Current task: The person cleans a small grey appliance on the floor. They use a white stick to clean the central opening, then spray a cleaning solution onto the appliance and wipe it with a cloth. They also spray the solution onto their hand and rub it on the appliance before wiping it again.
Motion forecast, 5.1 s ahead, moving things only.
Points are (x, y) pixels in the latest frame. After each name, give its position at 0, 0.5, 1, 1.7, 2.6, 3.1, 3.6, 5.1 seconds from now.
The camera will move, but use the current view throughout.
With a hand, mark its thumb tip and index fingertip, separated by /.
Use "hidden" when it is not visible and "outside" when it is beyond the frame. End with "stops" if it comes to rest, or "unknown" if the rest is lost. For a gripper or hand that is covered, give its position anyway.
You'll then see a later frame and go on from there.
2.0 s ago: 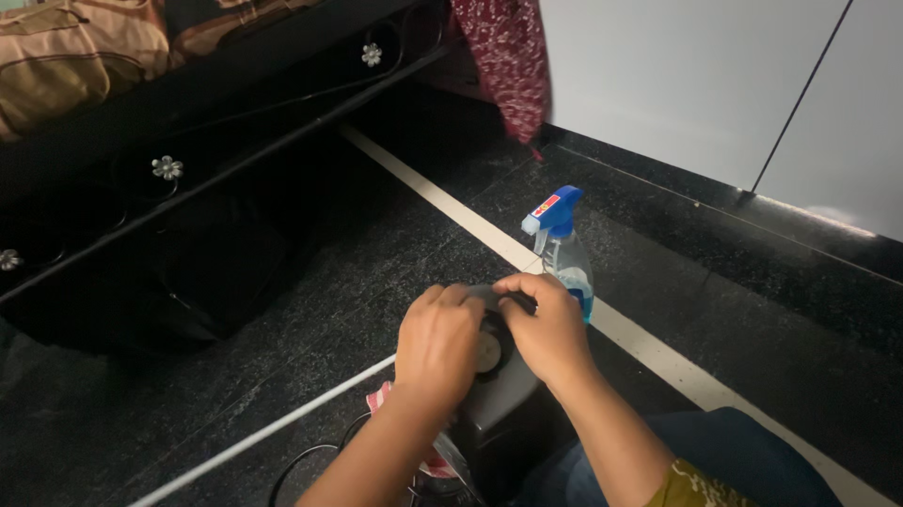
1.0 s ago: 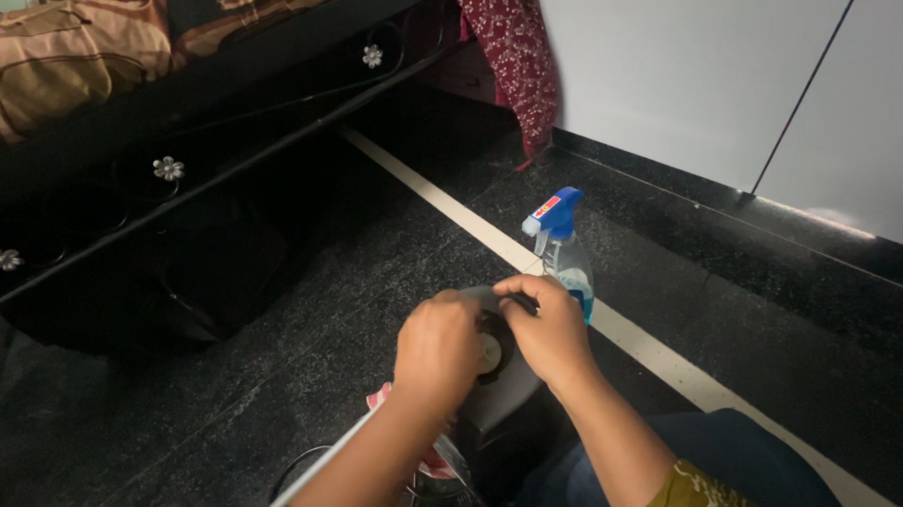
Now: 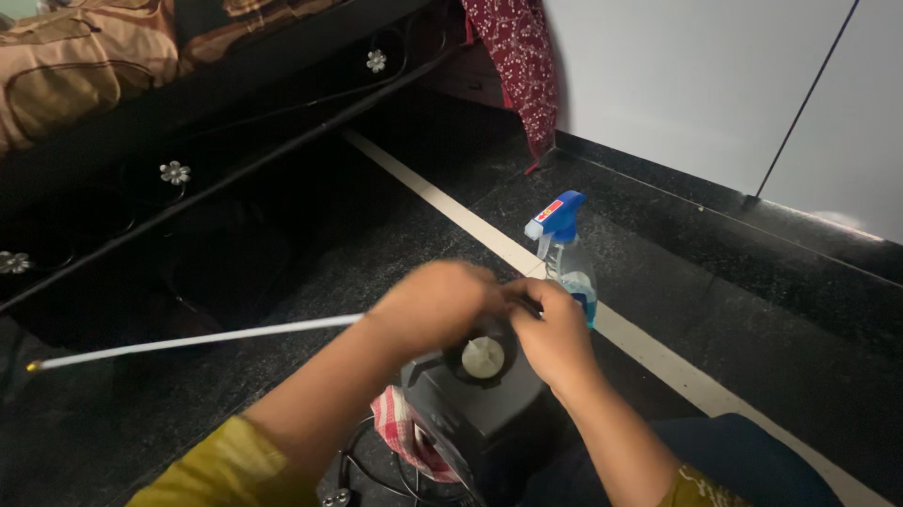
long thin white stick: (254, 332) (288, 422) (326, 437) (283, 416) (252, 415) (248, 377) (253, 333) (637, 338)
left hand: (474, 317)/(502, 312) (462, 334)/(468, 323) (462, 336)/(465, 328) (466, 340)/(471, 325) (448, 335)/(461, 321) (469, 335)/(469, 320) (480, 339)/(481, 320) (379, 224)/(379, 226)
right hand: (510, 307)/(502, 296) (506, 307)/(499, 293) (505, 313)/(498, 299) (509, 309)/(501, 293) (511, 309)/(504, 291) (507, 307)/(502, 293) (507, 312)/(503, 298) (487, 295)/(475, 261)

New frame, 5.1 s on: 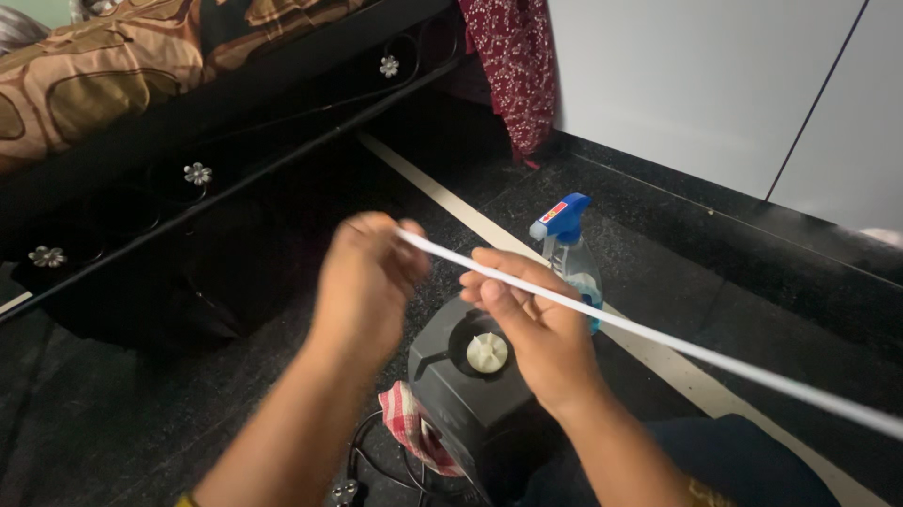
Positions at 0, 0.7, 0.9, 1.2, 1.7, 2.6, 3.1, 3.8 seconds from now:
long thin white stick: (635, 328) (542, 163) (534, 164) (636, 159) (534, 160) (643, 165) (483, 153) (217, 168)
left hand: (390, 222)/(390, 223) (445, 302)/(446, 293) (444, 301)/(446, 298) (446, 307)/(449, 302) (442, 307)/(446, 301) (440, 309)/(445, 300) (451, 299)/(454, 281) (373, 275)/(372, 268)
right hand: (492, 288)/(481, 256) (482, 308)/(490, 306) (491, 311)/(501, 311) (477, 318)/(484, 316) (460, 338)/(462, 334) (468, 336)/(471, 337) (466, 318)/(464, 303) (423, 330)/(417, 332)

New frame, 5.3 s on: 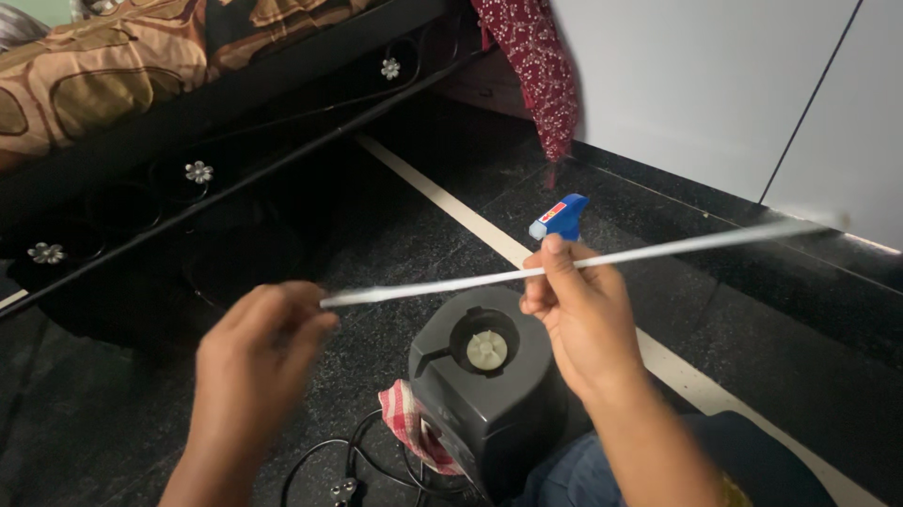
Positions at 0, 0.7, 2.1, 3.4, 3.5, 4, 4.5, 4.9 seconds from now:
long thin white stick: (564, 266) (587, 267) (651, 217) (269, 279) (260, 297) (250, 359) (257, 387) (269, 453)
left hand: (324, 322)/(320, 305) (356, 341)/(355, 340) (394, 354)/(390, 360) (416, 313)/(419, 303) (404, 314)/(409, 308) (388, 323)/(398, 320) (435, 341)/(435, 335) (441, 338)/(441, 334)
right hand: (556, 243)/(532, 266) (462, 302)/(447, 308) (426, 335)/(426, 348) (454, 336)/(457, 329) (452, 343)/(452, 332) (450, 334)/(449, 323) (456, 347)/(457, 336) (458, 334)/(466, 329)

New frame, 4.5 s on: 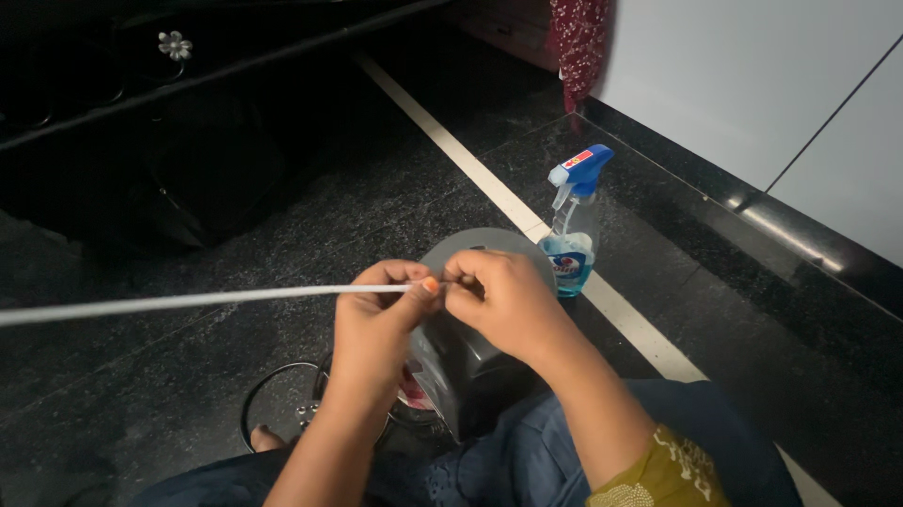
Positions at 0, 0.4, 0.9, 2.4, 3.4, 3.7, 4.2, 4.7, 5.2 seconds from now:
long thin white stick: (226, 297) (231, 369) (206, 318) (189, 296) (207, 314) (289, 379) (275, 391) (271, 402) (285, 400)
left hand: (428, 282)/(428, 276) (436, 279)/(436, 276) (415, 277)/(413, 267) (336, 255)/(350, 274) (420, 282)/(411, 260) (428, 282)/(420, 281) (417, 282)/(409, 287) (404, 293)/(399, 296) (426, 287)/(420, 294)
right hand: (448, 292)/(451, 282) (452, 279)/(461, 276) (446, 295)/(443, 281) (578, 187)/(568, 187) (468, 251)/(475, 259) (471, 239)/(474, 254) (448, 261)/(444, 256) (543, 206)/(544, 204) (437, 281)/(443, 284)

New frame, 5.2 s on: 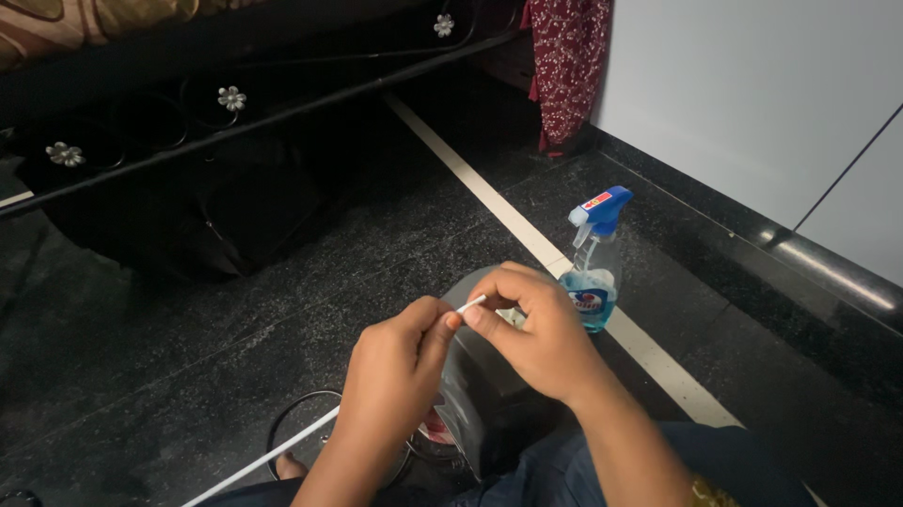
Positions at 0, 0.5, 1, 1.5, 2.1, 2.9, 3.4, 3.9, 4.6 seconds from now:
long thin white stick: (325, 420) (344, 421) (335, 414) (337, 422) (337, 432) (328, 391) (349, 380) (317, 373) (344, 411)
left hand: (456, 316)/(450, 322) (474, 310)/(472, 316) (463, 325)/(456, 321) (464, 316)/(465, 311) (463, 345)/(458, 345) (473, 335)/(469, 327) (502, 288)/(494, 288) (460, 305)/(457, 299) (478, 306)/(471, 303)
right hand: (467, 310)/(471, 312) (496, 282)/(493, 288) (601, 244)/(607, 233) (494, 286)/(483, 288) (620, 220)/(608, 245) (490, 330)/(486, 322) (547, 261)/(544, 266) (485, 296)/(481, 277) (495, 286)/(484, 281)

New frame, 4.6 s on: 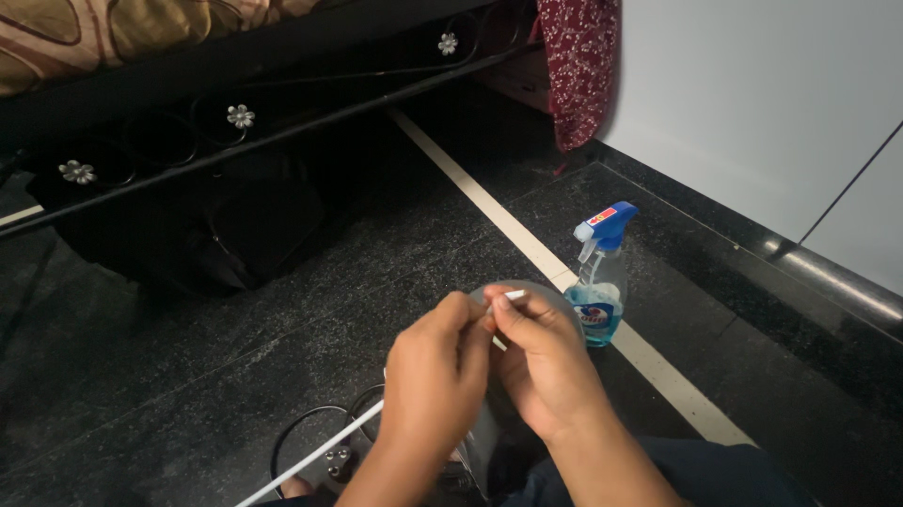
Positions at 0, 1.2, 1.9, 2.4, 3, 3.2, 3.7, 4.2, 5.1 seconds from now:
long thin white stick: (353, 427) (504, 299) (306, 251) (261, 278) (362, 255) (345, 310) (213, 336) (230, 318) (508, 127)
left hand: (486, 322)/(479, 319) (493, 320)/(509, 341) (297, 297)/(306, 286) (469, 297)/(472, 287) (237, 280)/(230, 274) (326, 328)/(333, 314) (391, 334)/(417, 326) (421, 322)/(426, 319) (559, 290)/(577, 285)
right hand: (503, 302)/(491, 296) (510, 305)/(505, 304) (729, 245)/(754, 237) (508, 290)/(502, 271) (572, 263)/(575, 256) (503, 296)/(509, 292) (523, 296)/(527, 285) (523, 304)/(527, 287) (516, 285)/(537, 268)

